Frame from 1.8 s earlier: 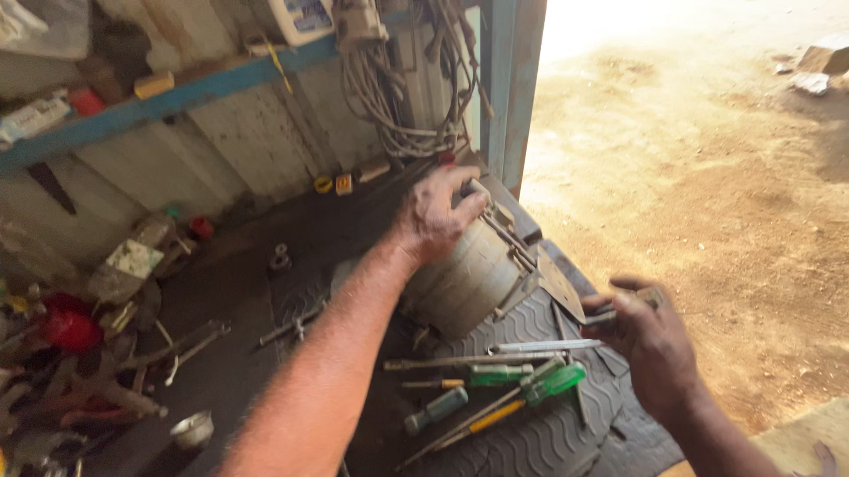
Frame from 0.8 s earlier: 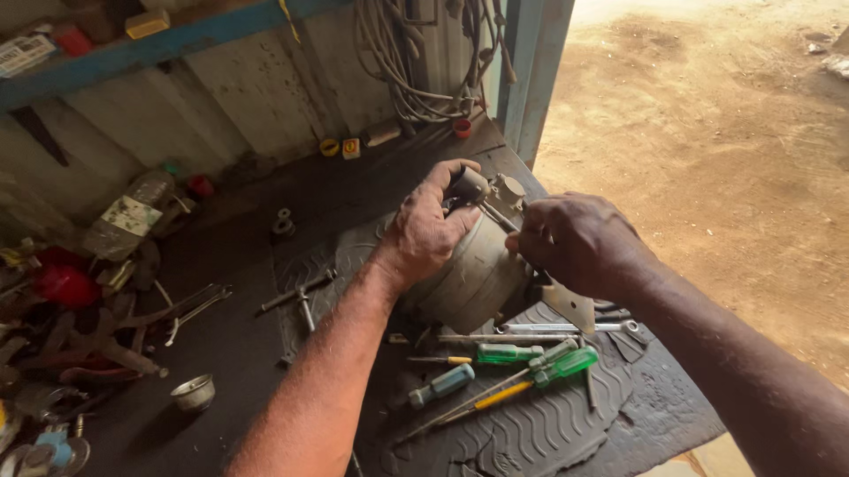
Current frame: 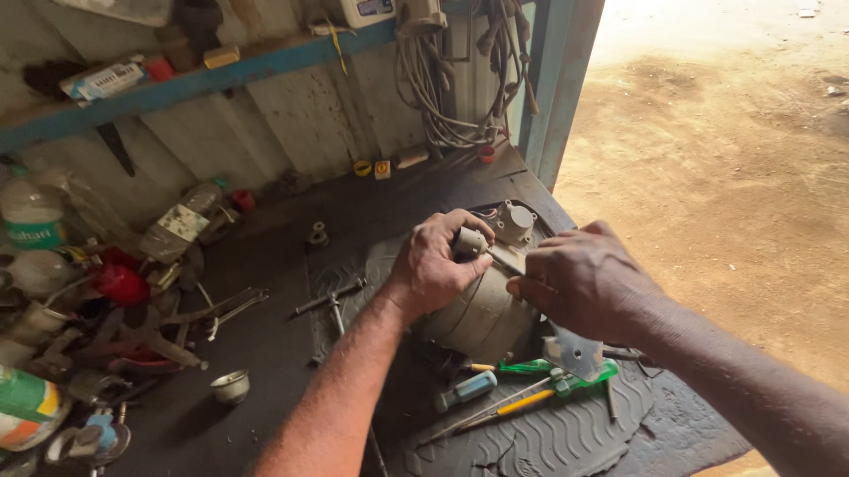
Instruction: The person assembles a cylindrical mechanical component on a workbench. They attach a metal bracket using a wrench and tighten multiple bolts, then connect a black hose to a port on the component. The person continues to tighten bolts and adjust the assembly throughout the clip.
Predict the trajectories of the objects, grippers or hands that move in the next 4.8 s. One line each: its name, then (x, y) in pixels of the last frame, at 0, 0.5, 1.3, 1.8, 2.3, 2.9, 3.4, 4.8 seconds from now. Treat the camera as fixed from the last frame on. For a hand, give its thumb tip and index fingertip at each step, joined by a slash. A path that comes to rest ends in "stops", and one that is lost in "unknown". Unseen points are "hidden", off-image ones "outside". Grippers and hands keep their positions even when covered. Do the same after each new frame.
cylindrical metal component with bracket: (480, 307) (479, 301) (483, 311) (486, 312) (484, 309) (491, 296) (502, 299) (479, 291)
short bent pipe with brass fitting: hidden hidden hidden hidden hidden (548, 392) (572, 402) (604, 227)
left hand: (489, 261)/(487, 236) (489, 241)/(485, 230) (491, 236)/(485, 228) (499, 237)/(487, 229) (503, 236)/(483, 226) (486, 239)/(486, 235) (501, 247)/(508, 231) (460, 317)/(465, 315)
right hand: (512, 289)/(542, 293) (522, 297)/(526, 284) (512, 290)/(531, 293) (521, 300)/(520, 289) (518, 301)/(524, 300) (663, 311)/(666, 292) (591, 367)/(602, 354) (591, 212)/(575, 203)

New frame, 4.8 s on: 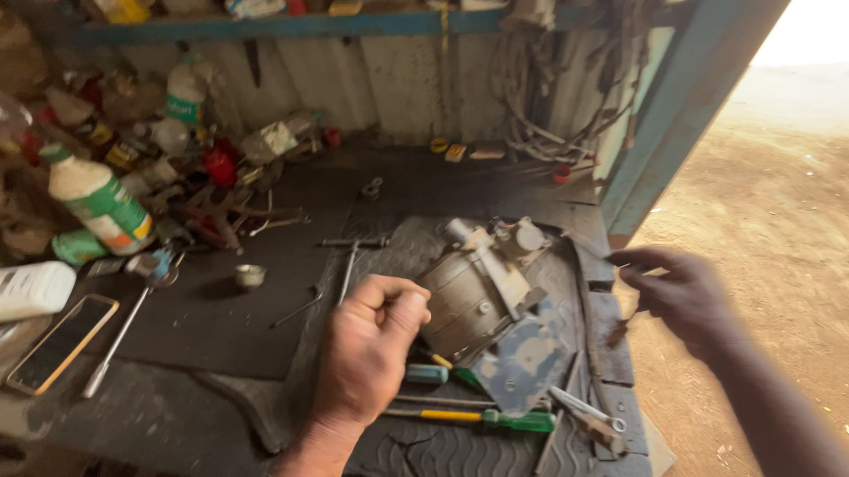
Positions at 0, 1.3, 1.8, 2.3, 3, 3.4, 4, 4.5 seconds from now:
short bent pipe with brass fitting: (634, 298) (319, 280) stops
left hand: (415, 301)/(422, 302) (358, 317)/(360, 301) (488, 253)/(482, 247) (487, 245)/(479, 239) (495, 246)/(478, 241) (486, 248)/(480, 244) (493, 255)/(484, 244) (502, 254)/(479, 240)
right hand: (626, 276)/(615, 260) (617, 354)/(631, 350) (549, 447)/(574, 390) (538, 428)/(560, 381) (549, 426)/(568, 391) (554, 416)/(562, 400) (546, 423)/(551, 406) (548, 431)/(555, 413)

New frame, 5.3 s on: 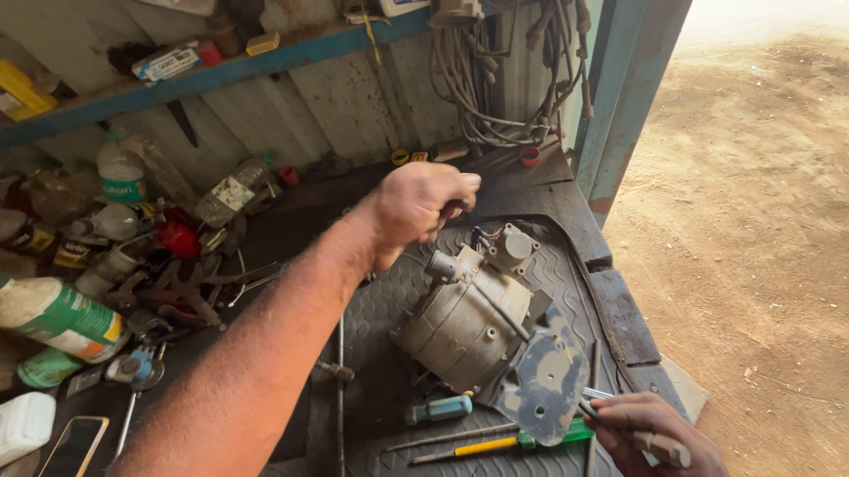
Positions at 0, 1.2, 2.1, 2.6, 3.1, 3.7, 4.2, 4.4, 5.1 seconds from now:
cylindrical metal component with bracket: (467, 322) (462, 325) (467, 323) (468, 316) (460, 327) (460, 327) (460, 327) (460, 327) (444, 280)
long bent pipe with brass fitting: (593, 412) (587, 416) (586, 414) (584, 415) (629, 438) (269, 425) (293, 389) stops
left hand: (470, 183)/(461, 210) (475, 278)/(454, 261) (470, 278)/(468, 262) (476, 255)/(466, 249) (295, 341)/(291, 346) (283, 397)/(276, 398) (283, 378)/(281, 376) (283, 381)/(287, 363) (471, 348)/(371, 271)
right hand: (599, 423)/(601, 413) (623, 437)/(619, 427) (629, 441)/(624, 434) (629, 451)/(627, 443) outside/(684, 473) (343, 456)/(350, 406) outside outside/(579, 444) (532, 316)/(497, 263)

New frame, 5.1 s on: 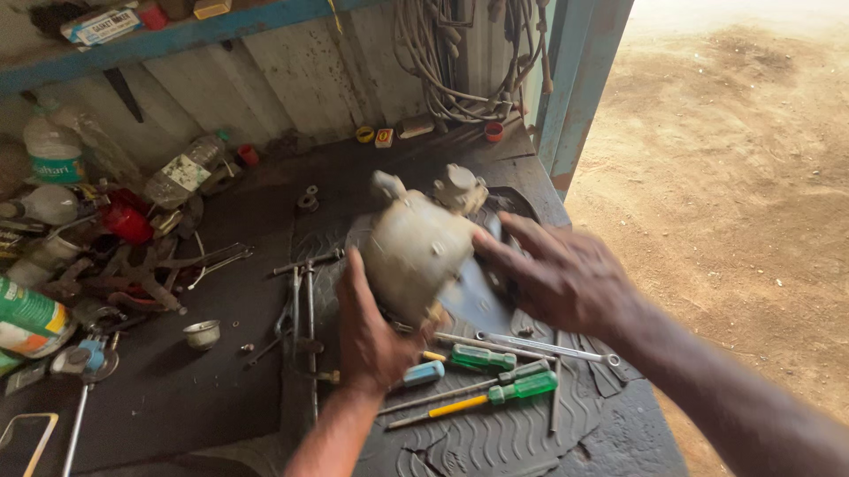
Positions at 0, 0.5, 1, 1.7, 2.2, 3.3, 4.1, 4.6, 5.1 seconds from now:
cylindrical metal component with bracket: (422, 254) (415, 284) (435, 302) (418, 300) (418, 300) (418, 300) (418, 300) (423, 287) (411, 288)
silver ring spanner: (547, 347) (547, 347) (547, 347) (547, 347) (547, 347) (547, 347) (538, 355) (466, 399) (385, 387)
left hand: (449, 318)/(350, 247) (388, 238)/(407, 238) (400, 237)/(396, 220) (336, 395)/(331, 378) (320, 434)/(317, 414) (316, 329)/(303, 315) (346, 323)/(341, 302) (455, 295)/(453, 292) (452, 304)/(449, 297)
right hand: (506, 286)/(472, 235) (449, 189)/(467, 184) (487, 244)/(503, 224) (552, 424)/(544, 395) (602, 391)/(597, 365) (572, 420)/(573, 392) (575, 367)/(573, 356) (477, 386)/(469, 396) (417, 359)/(405, 358)

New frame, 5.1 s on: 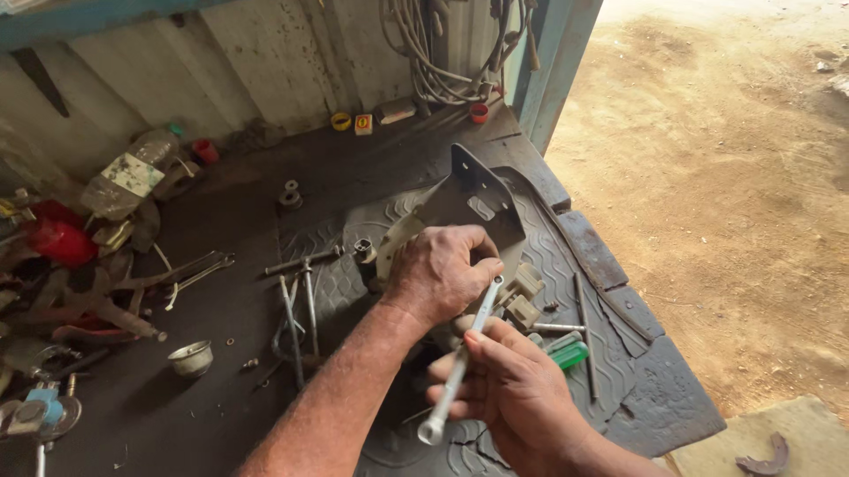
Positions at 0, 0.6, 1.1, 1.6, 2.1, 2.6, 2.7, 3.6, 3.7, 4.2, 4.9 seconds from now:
silver ring spanner: (462, 360) (494, 364) (560, 236) (544, 242) (605, 308) (604, 327) stops
left hand: (499, 268)/(489, 262) (509, 256)/(493, 213) (506, 250)/(491, 222) (522, 280)/(514, 266) (521, 273)/(501, 281) (531, 258)/(498, 278) (537, 250)/(498, 259) (530, 268)/(518, 270) (534, 261)/(519, 265) (529, 260)/(510, 272) (529, 262)/(508, 277)
right hand: (477, 328)/(460, 330) (512, 324)/(488, 367) (612, 213)/(598, 209) (553, 244)/(560, 218) (606, 314)/(627, 316) (601, 327)/(611, 317) (599, 324)/(612, 315) (602, 330)/(611, 319) (606, 331)/(611, 319) stops

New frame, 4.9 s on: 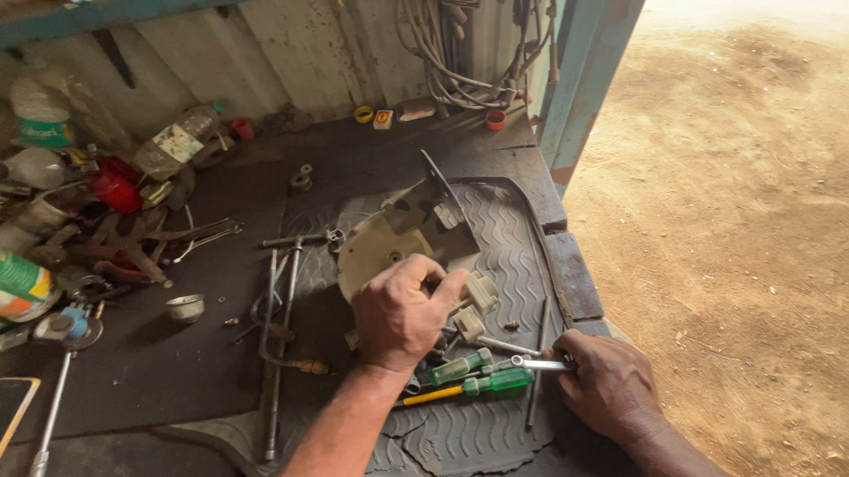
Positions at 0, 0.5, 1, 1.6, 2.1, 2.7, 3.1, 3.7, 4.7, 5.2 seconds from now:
cylindrical metal component with bracket: (398, 258) (398, 258) (398, 258) (398, 258) (398, 258) (393, 263) (403, 274) (400, 272) (409, 276) (413, 277)
silver ring spanner: (550, 364) (561, 365) (560, 365) (457, 367) (331, 324) (328, 166) (340, 158) (329, 170) (309, 228) (352, 280)
small silver bracket bolt: (434, 284) (439, 287) (429, 287) (302, 307) (230, 318) stops
left hand: (455, 275)/(432, 286) (455, 289)/(441, 287) (445, 284)/(419, 292) (224, 337)/(225, 330) (341, 271)/(354, 279) (368, 180)/(372, 184) (373, 186)/(378, 188) (361, 181)/(342, 184) (310, 230)/(306, 231) (365, 230)/(377, 227)
right hand: (556, 368)/(559, 357) (561, 364)/(570, 357) (557, 365)/(567, 354) (455, 352)/(441, 342) (336, 299)/(325, 307) (409, 211)/(433, 165) (434, 221)/(456, 177) (434, 190)/(439, 172) stops

